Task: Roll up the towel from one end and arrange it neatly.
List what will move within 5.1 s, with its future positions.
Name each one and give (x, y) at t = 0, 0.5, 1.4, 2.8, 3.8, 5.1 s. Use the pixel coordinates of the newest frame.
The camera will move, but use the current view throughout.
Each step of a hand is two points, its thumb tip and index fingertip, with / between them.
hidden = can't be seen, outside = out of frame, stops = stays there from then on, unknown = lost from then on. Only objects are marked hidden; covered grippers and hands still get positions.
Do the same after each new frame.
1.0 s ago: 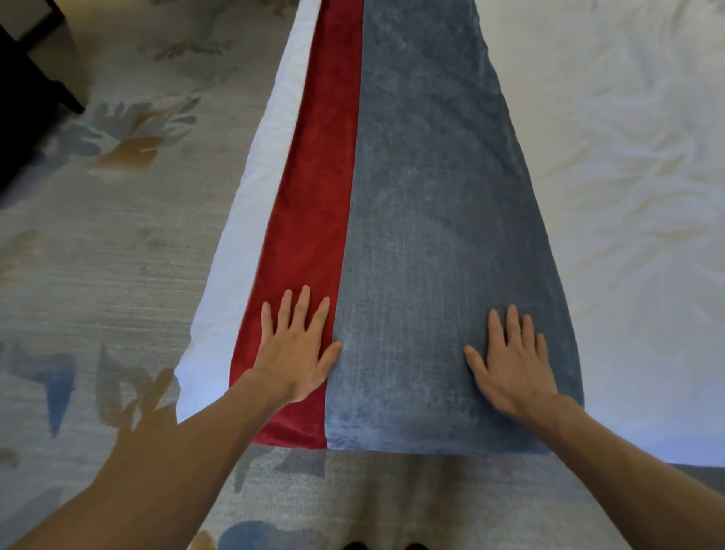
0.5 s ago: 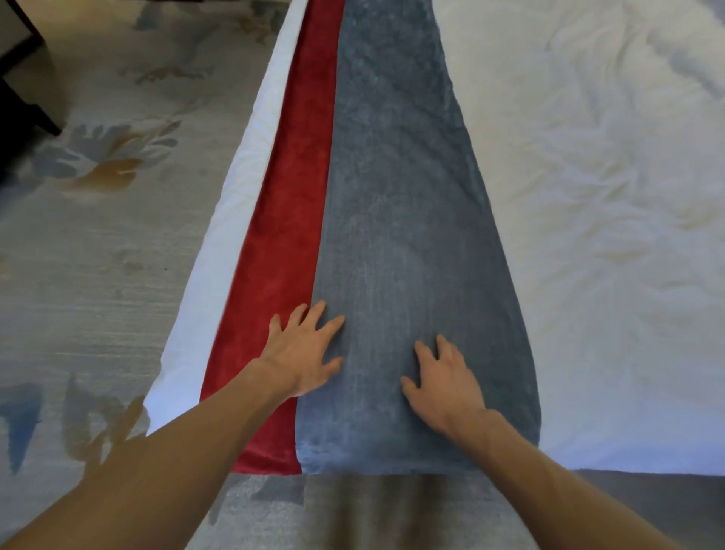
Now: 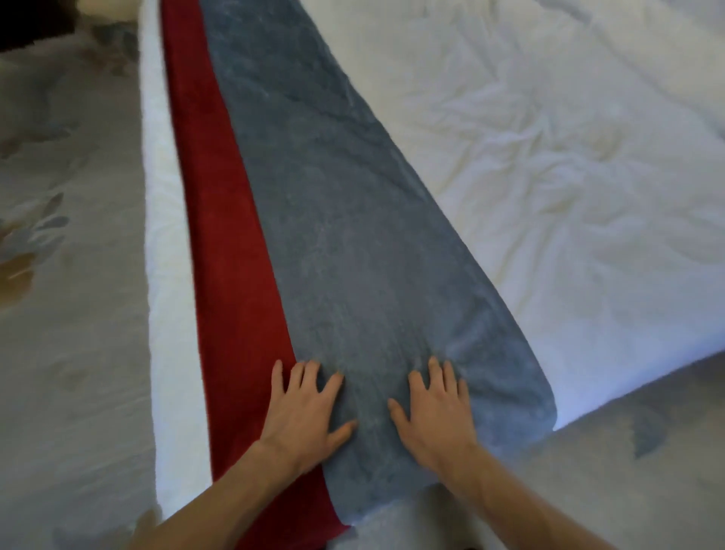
grey and red bed runner towel: (328, 261) (328, 261) (317, 235) (292, 196) (275, 145) (253, 84)
left hand: (358, 419)/(339, 369) (338, 386)/(349, 340) (198, 333)/(220, 325) (167, 219)/(168, 217) (169, 139)/(165, 134) (161, 77)/(177, 76)
right hand: (390, 396)/(411, 367) (364, 398)/(396, 370) (198, 401)/(214, 378) (157, 267)/(157, 244) (160, 169)/(165, 156) (153, 105)/(165, 96)

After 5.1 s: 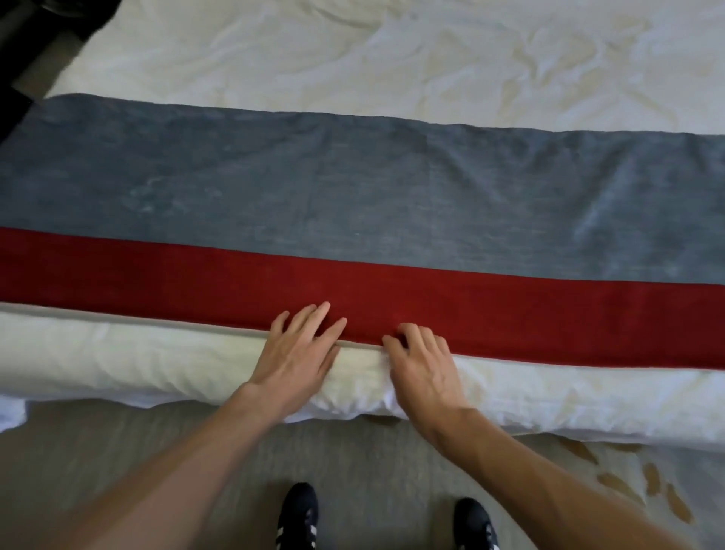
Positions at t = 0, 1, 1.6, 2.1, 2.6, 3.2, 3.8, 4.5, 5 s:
grey and red bed runner towel: (362, 232) (280, 225) (182, 220) (86, 219) (59, 219) outside outside outside outside
left hand: (330, 350)/(337, 323) (246, 392)/(244, 345) (108, 322)/(117, 307) (9, 323)/outside outside outside outside outside outside
right hand: (406, 380)/(394, 352) (273, 388)/(285, 335) (177, 336)/(172, 324) (103, 341)/(79, 335) (52, 344)/(23, 334) outside outside outside outside

